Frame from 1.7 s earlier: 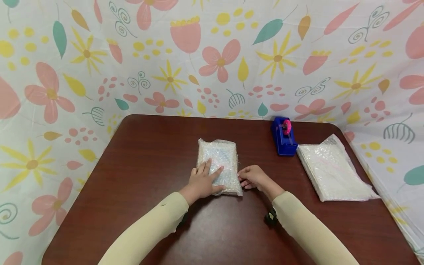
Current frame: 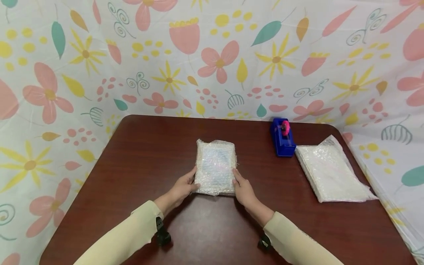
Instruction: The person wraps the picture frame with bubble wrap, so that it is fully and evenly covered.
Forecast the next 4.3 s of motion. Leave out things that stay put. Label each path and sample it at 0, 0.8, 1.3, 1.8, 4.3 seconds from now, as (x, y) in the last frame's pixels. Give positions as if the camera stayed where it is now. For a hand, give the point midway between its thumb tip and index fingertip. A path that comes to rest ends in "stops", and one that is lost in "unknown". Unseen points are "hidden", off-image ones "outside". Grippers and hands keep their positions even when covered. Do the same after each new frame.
bubble-wrapped picture frame: (216, 168) (223, 162) (262, 146) (310, 142) (338, 169)
left hand: (206, 176) (213, 171) (250, 157) (297, 155) (290, 169)
right hand: (241, 174) (250, 169) (291, 152) (344, 154) unknown

